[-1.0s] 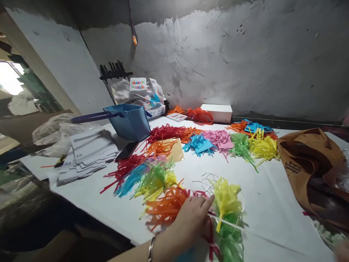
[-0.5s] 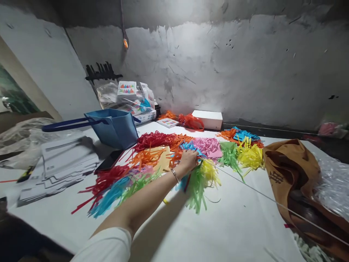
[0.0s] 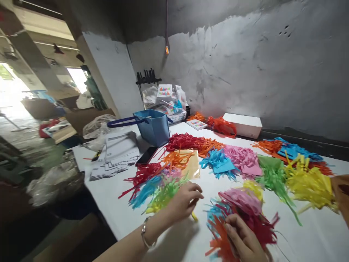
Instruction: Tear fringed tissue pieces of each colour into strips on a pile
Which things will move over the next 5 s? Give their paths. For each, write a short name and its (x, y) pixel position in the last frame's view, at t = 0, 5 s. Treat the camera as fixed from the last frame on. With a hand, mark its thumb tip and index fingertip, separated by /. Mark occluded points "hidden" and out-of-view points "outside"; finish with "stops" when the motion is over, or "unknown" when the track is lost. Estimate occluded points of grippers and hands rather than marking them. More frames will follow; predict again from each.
multicoloured tassel garland: (241, 217) (250, 205)
green tissue tassel: (169, 191) (205, 248)
yellow tissue tassel: (155, 204) (197, 219)
left hand: (199, 206)/(208, 207) (210, 222)/(211, 232)

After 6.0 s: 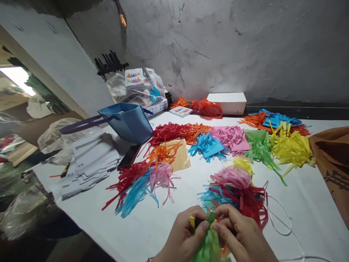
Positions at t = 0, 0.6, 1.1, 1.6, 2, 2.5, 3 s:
green tissue tassel: (208, 244) (215, 249) (210, 248) (218, 243) stops
yellow tissue tassel: (192, 223) (196, 223) (190, 221) (195, 251) (199, 240) (199, 237) (203, 248)
white ribbon string: (280, 221) (281, 222) (243, 229) (284, 223) (280, 221) stops
left hand: (210, 223)/(209, 234) (216, 231)/(213, 239) (206, 217)/(205, 226) (202, 219)/(213, 218) (202, 217)/(208, 222) (202, 216)/(208, 221) (207, 224)/(212, 236)
right hand: (214, 225)/(213, 226) (222, 208)/(221, 208) (257, 191)/(251, 184) (223, 218)/(218, 224) (216, 226)/(213, 235) unknown

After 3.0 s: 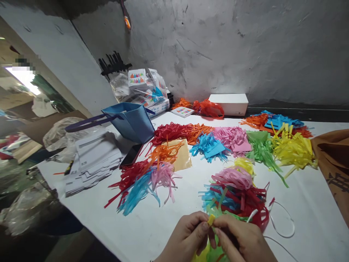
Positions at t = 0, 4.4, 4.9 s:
blue tissue tassel: (139, 191) (120, 197) (120, 194)
red tissue tassel: (128, 180) (136, 176) (129, 178)
left hand: (208, 223)/(213, 235) (135, 166)/(133, 163) (132, 181)/(135, 178)

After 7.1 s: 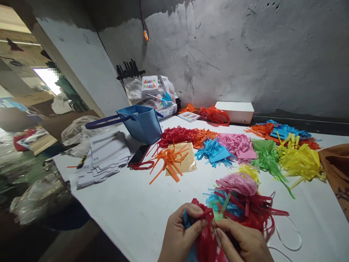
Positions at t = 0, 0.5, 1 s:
left hand: (205, 218)/(199, 220) (205, 219)/(199, 221) (205, 220)/(203, 228)

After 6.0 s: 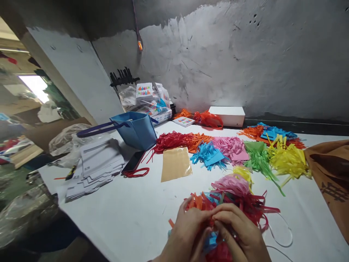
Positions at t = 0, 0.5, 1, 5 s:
multicoloured tassel garland: (234, 200) (234, 200) (234, 200) (195, 197)
orange tissue tassel: (196, 210) (204, 229) (205, 229) (195, 190)
white ribbon string: (281, 233) (280, 231) (281, 231) (286, 221)
left hand: (204, 230)/(211, 214) (207, 220)/(206, 217) (207, 223)/(206, 221) (175, 181)/(176, 185)
right hand: (220, 221)/(213, 223) (215, 222)/(211, 231) (214, 226)/(213, 237) outside

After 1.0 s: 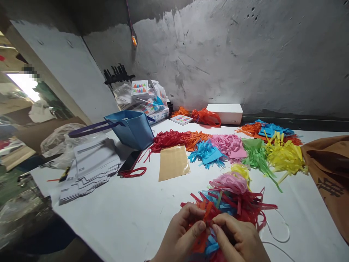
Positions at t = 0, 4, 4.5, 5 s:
multicoloured tassel garland: (232, 200) (193, 196) (191, 198) (191, 204)
orange tissue tassel: (203, 229) (193, 189) stops
white ribbon string: (279, 229) (283, 218) (284, 205) hidden
left hand: (204, 223)/(204, 220) (172, 181)/(173, 184) (175, 183)/(174, 189) (166, 188)/(168, 191)
right hand: (212, 225)/(211, 236) outside (227, 180)/(230, 182) unknown

